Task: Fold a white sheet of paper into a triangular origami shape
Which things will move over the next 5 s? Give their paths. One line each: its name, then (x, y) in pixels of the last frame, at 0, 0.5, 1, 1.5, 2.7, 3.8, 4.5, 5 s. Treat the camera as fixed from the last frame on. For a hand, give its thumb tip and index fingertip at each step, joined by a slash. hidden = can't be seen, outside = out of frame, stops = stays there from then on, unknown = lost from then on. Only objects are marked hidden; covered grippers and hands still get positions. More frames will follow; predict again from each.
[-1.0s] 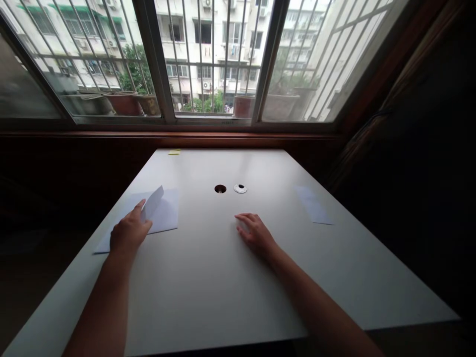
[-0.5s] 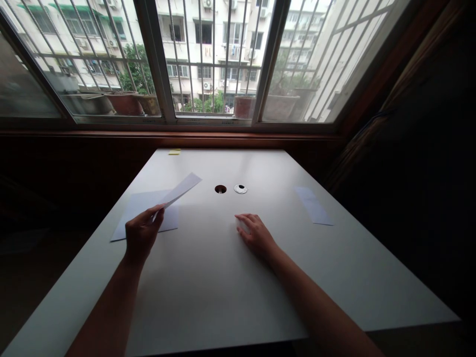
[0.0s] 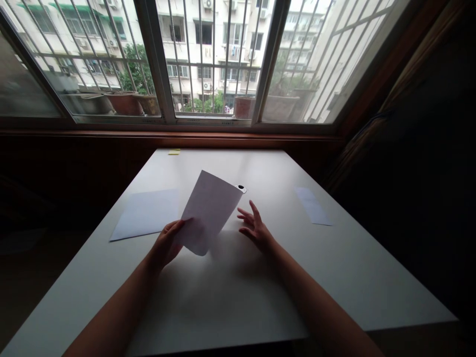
white sheet of paper: (209, 211) (205, 222) (220, 224) (230, 225) (230, 228) (226, 225) (217, 215) (223, 223)
stack of white paper: (147, 213) (147, 213) (147, 213) (144, 213) (137, 207) stops
left hand: (183, 222)/(189, 221) (179, 224)/(189, 224) (190, 223)/(198, 224) (184, 226)/(180, 213) (183, 229)/(189, 217) (208, 218)/(208, 209) (197, 213)/(196, 210) (196, 213)/(194, 201)
right hand: (240, 229)/(251, 201) (243, 231)/(251, 201) (245, 227)/(255, 199) (253, 215)/(268, 199) (253, 215)/(267, 199) (250, 217)/(263, 197) (248, 222)/(247, 205) (241, 231)/(239, 220)

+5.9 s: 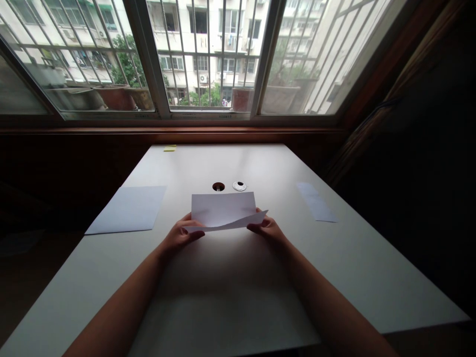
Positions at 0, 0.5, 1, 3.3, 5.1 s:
white sheet of paper: (225, 212) (224, 214) (222, 231) (235, 220) (226, 232)
left hand: (203, 231)/(205, 232) (199, 223)/(191, 200) (206, 230)/(208, 214) (210, 224)/(204, 228) (221, 231)/(225, 234)
right hand: (249, 226)/(245, 222) (248, 224)/(245, 217) (248, 218)/(252, 202) unknown

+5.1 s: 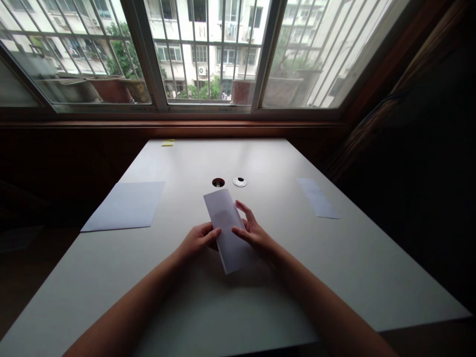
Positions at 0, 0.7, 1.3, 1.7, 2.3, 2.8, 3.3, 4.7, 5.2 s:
white sheet of paper: (226, 230) (234, 236) (234, 237) (233, 236) (231, 242) (231, 244) (233, 245) (225, 223) (225, 224)
left hand: (221, 229)/(225, 233) (215, 222)/(215, 228) (218, 224)/(217, 229) (218, 224)/(216, 230) (209, 217)/(208, 222) (208, 217)/(206, 222) (206, 216)/(205, 219) (199, 210)/(198, 214) (215, 225)/(215, 230)
right hand: (234, 230)/(237, 201) (236, 228)/(242, 200) (235, 228)/(241, 201) (235, 229)/(241, 202) (233, 236)/(236, 206) (234, 239)/(235, 206) (233, 239)/(234, 207) (241, 228)/(242, 205) (238, 233)/(236, 208)

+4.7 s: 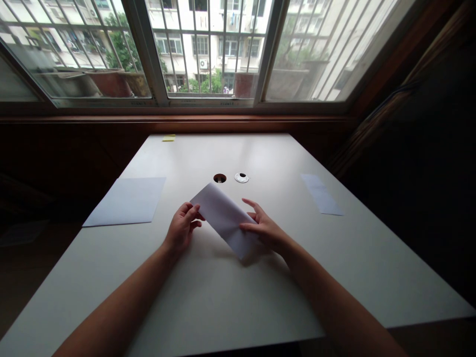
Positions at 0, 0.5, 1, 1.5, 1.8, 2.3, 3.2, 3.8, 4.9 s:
white sheet of paper: (225, 219) (225, 221) (234, 237) (230, 233) (226, 227) (226, 226) (227, 228) (230, 222) (226, 242)
left hand: (199, 206)/(198, 210) (215, 222)/(215, 226) (223, 231)/(222, 237) (217, 226)/(211, 232) (214, 221)/(212, 225) (213, 219)/(211, 225) (212, 220)/(211, 225) (212, 220)/(211, 225) (218, 226)/(218, 227)
right hand: (242, 225)/(243, 200) (239, 230)/(237, 204) (233, 228)/(235, 205) (238, 222)/(243, 200) (242, 218)/(246, 199) (239, 222)/(242, 201) (240, 225)/(238, 205) (242, 220)/(243, 201) (236, 230)/(235, 206)

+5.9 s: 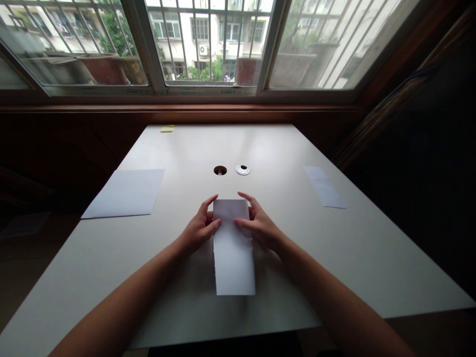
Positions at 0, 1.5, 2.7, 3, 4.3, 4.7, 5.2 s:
white sheet of paper: (233, 246) (245, 205) (227, 227) (222, 218) (214, 207) stops
left hand: (223, 221)/(217, 196) (217, 216)/(220, 203) (219, 218)/(218, 220) (212, 210)/(212, 213) (203, 203)/(203, 205) stops
right hand: (237, 220)/(239, 194) (260, 197)/(271, 186) (236, 217)/(241, 193) (240, 215)/(243, 192) (235, 225)/(237, 227) (238, 222)/(238, 225) (238, 222)/(237, 222)

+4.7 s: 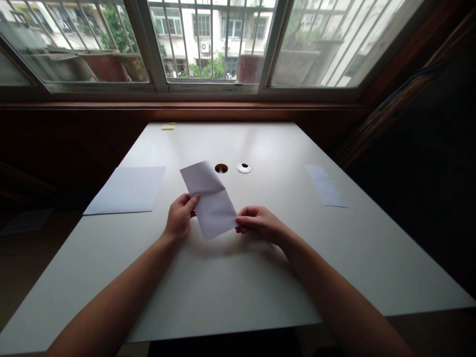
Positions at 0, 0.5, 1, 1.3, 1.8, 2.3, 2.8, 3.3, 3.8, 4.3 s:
white sheet of paper: (210, 199) (212, 201) (231, 203) (239, 195) (237, 196) (231, 202) (235, 225) (230, 242) (229, 237) (227, 252)
left hand: (200, 196)/(199, 199) (202, 197)/(201, 200) (216, 205)/(219, 207) (218, 213)/(219, 216) (222, 218)/(220, 220) (220, 211)/(220, 215) (227, 226)/(227, 228) (221, 211)/(223, 214) (215, 208)/(219, 208) (224, 218)/(226, 218)
right hand: (237, 219)/(238, 222) (238, 218)/(237, 218) (237, 213)/(234, 209) (244, 206)/(241, 202) (243, 209)/(239, 199) (237, 214)/(234, 204) (245, 205)/(242, 199) (234, 216)/(231, 207) (241, 209)/(242, 197) (248, 201)/(251, 187)

